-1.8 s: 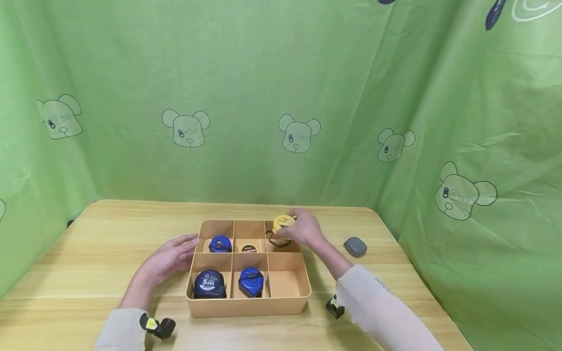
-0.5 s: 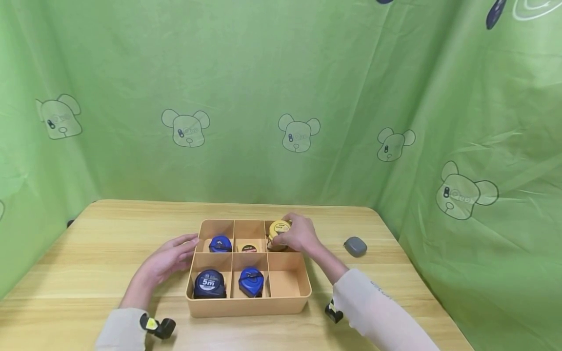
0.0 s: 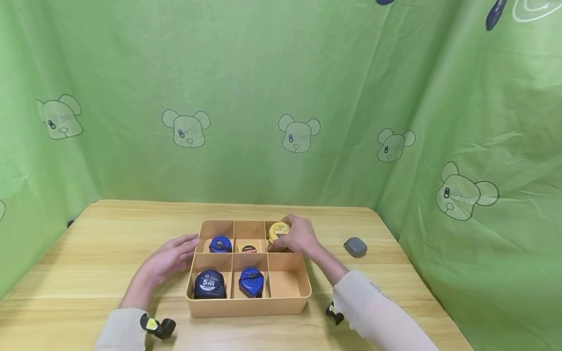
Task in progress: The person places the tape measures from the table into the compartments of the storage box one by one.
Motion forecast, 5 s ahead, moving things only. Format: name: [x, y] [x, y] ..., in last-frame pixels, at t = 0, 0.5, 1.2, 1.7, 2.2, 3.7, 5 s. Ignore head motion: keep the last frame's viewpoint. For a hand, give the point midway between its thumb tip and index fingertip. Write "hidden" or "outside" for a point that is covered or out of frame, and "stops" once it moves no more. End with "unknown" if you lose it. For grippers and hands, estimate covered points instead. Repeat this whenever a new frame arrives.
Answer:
yellow tape measure: [279, 233] [279, 234] [278, 237] [277, 238] [278, 239] [278, 245] [279, 246]
right hand: [289, 235] [290, 235] [290, 236] [290, 237] [290, 238] [294, 233] [317, 226]

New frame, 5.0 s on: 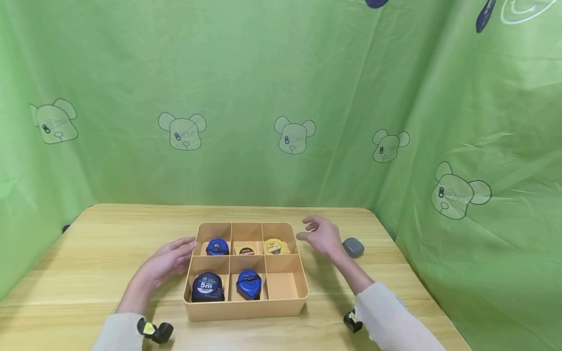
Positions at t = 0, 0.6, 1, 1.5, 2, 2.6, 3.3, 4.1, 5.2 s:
right hand: [314, 227] [334, 227] [344, 228] [357, 230] [361, 234] [362, 238] [362, 242] stops

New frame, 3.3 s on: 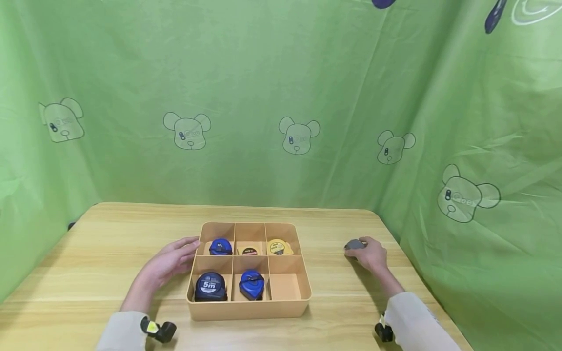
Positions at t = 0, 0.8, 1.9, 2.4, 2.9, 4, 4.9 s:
gray tape measure: [356, 248] [356, 248] [356, 248] [355, 247] [353, 246] [342, 241] [332, 238]
right hand: [366, 244] [367, 245] [367, 245] [366, 245] [364, 244] [353, 240] [342, 237]

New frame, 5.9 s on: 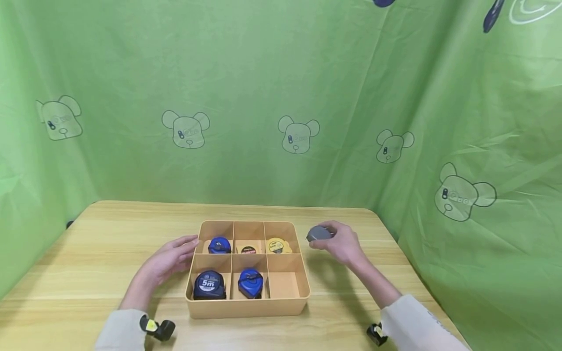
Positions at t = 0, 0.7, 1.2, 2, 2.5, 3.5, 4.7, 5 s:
gray tape measure: [319, 235] [307, 239] [298, 246] [290, 257] [287, 263] [285, 270] [284, 274] [284, 275]
right hand: [329, 233] [315, 240] [307, 246] [298, 257] [296, 266] [293, 272] [292, 277] [292, 278]

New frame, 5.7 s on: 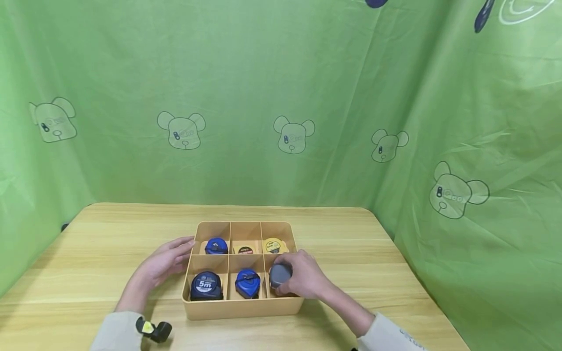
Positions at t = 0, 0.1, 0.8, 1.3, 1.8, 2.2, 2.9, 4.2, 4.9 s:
right hand: [289, 278] [289, 278] [290, 275] [290, 274] [289, 268] [290, 260] [307, 241] stops

